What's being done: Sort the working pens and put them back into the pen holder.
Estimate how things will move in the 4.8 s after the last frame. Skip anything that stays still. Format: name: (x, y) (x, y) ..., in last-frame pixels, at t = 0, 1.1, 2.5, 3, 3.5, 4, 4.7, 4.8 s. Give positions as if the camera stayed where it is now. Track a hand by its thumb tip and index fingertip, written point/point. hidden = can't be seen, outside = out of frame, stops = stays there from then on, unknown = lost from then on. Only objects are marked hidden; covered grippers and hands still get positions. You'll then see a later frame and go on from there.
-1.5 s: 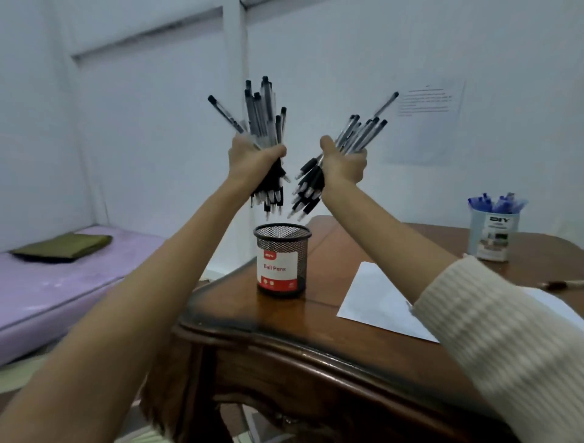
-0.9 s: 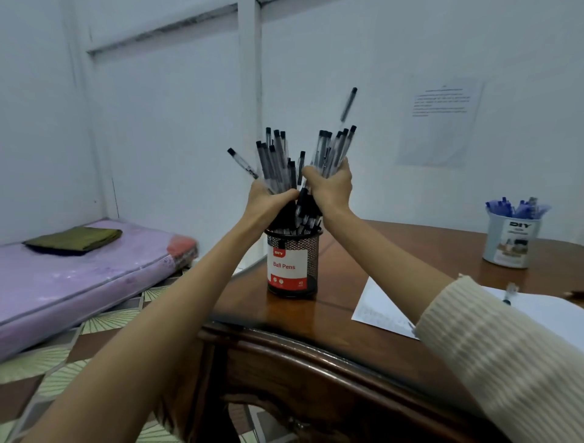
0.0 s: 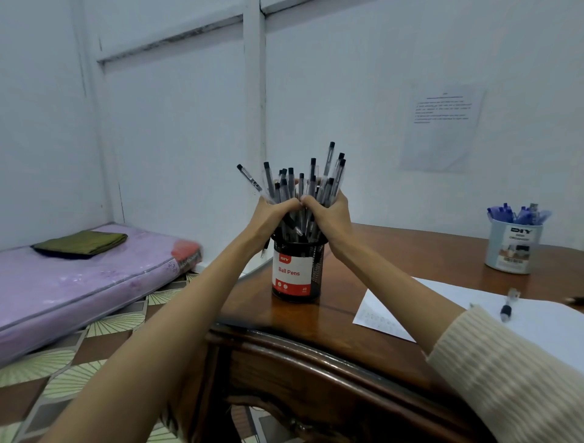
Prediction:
bunch of black ballpoint pens: (300, 199) (306, 212) (471, 225) (473, 228) (479, 228) (479, 228) (484, 229) (491, 230)
black mesh pen holder with red label: (297, 268) (300, 267) (463, 284) stops
black ballpoint pen: hidden hidden (425, 259) (413, 264) (413, 268) (412, 276) (448, 318) (448, 318)
left hand: (301, 202)/(306, 200) (306, 211)/(308, 224) (474, 201)/(456, 192) (457, 191)/(471, 165) (486, 173)/(473, 165) (470, 195)/(450, 169) (516, 217)/(521, 198) (485, 202)/(501, 158)
right hand: (300, 196)/(308, 187) (308, 201)/(311, 198) (505, 197)/(478, 204) (505, 199)/(489, 203) (501, 201)/(491, 203) (513, 195)/(510, 179) (516, 284)/(496, 254) (512, 285)/(493, 255)

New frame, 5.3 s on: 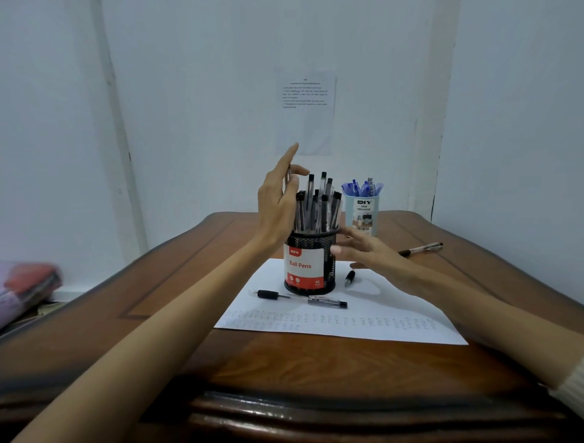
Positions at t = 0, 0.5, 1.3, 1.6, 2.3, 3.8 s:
left hand: (293, 174)/(296, 144) (300, 196)/(307, 176) (318, 156)/(335, 172) (319, 167)/(329, 163) (330, 204)/(316, 167) (315, 190)/(309, 157)
right hand: (327, 249)/(322, 228) (319, 183)/(311, 179) (306, 273)/(306, 234) (307, 274)/(305, 238) (303, 268)/(305, 232) (303, 268)/(300, 240)

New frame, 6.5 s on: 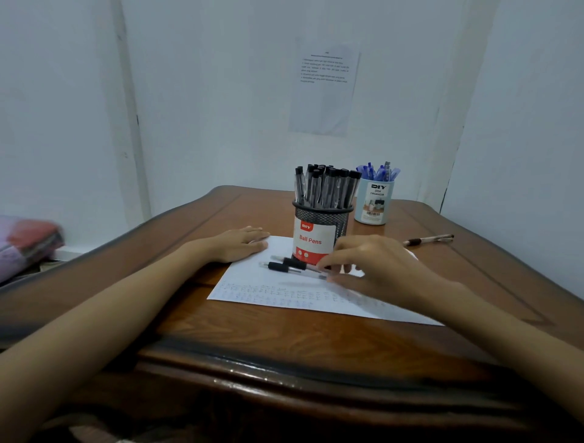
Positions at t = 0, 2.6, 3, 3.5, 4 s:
black ballpoint pen: (429, 239) (406, 233) hidden hidden hidden
right hand: (323, 274)/(306, 261) (418, 244)/(419, 244) (415, 171)/(410, 165) (318, 99)/(315, 88) (306, 129)/(311, 121)

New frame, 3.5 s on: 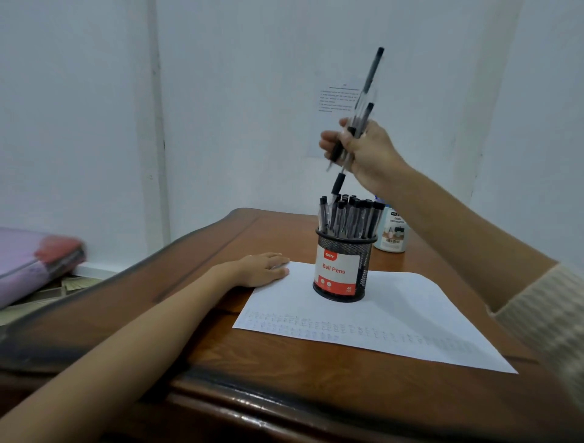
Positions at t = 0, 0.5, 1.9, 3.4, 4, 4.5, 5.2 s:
left hand: (289, 270)/(290, 258) (288, 270)/(289, 259) (288, 269)/(288, 262) (288, 268)/(289, 258) (343, 265)/(332, 237) (334, 263)/(331, 236) (332, 265)/(337, 244)
right hand: (343, 134)/(341, 124) (331, 162)/(336, 155) (277, 255)/(275, 255) (333, 174)/(316, 185) (346, 182)/(336, 158) (312, 188)/(304, 173) (330, 218)/(355, 180)

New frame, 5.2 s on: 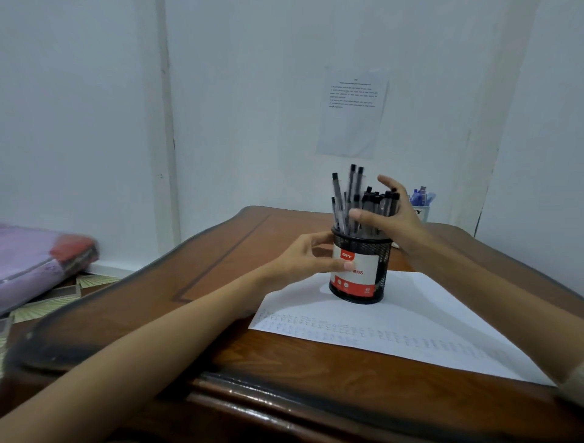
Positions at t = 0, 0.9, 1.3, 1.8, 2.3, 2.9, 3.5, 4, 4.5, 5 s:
bunch of black ballpoint pens: (367, 209) (364, 212) (362, 213) (369, 213) (369, 187) (362, 187) (360, 194) stops
black mesh pen holder with red label: (360, 267) (361, 268) (360, 268) (363, 268) (366, 239) (356, 221) (356, 227) (354, 227) (360, 227) (360, 227)
white paper sheet with scribbles: (383, 315) (383, 315) (383, 315) (383, 315) (383, 315) (383, 315) (383, 315) (366, 302) (395, 311) (387, 301)
left hand: (350, 263)/(355, 241) (351, 263)/(356, 240) (344, 269)/(349, 246) (355, 269)/(355, 251) (356, 238)/(353, 217) (335, 262)/(329, 252) (343, 273)/(335, 256) (348, 272)/(340, 270) (362, 282)/(363, 267) (402, 285)/(399, 272)
right hand: (350, 215)/(373, 176) (342, 198)/(347, 202) (368, 198)/(364, 171) (350, 273)/(368, 233) (361, 248)/(369, 215) (351, 224)/(360, 207) (354, 234)/(360, 213) (355, 231)/(367, 225) (384, 280)/(369, 268) (411, 272)/(419, 270)

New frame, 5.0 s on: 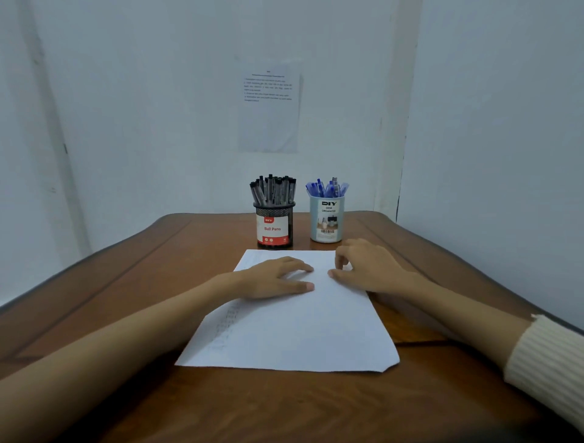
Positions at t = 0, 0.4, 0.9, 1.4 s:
white paper sheet with scribbles: (294, 306) (306, 306) stops
light blue holder of blue pens: (327, 218) (327, 218) (327, 219) (314, 224)
left hand: (313, 284)/(315, 269) (318, 282)/(319, 265) (300, 277)/(302, 262) (297, 278)/(298, 262)
right hand: (325, 268)/(333, 264) (320, 226)/(355, 207) (314, 220)/(341, 204) (306, 232)/(323, 217)

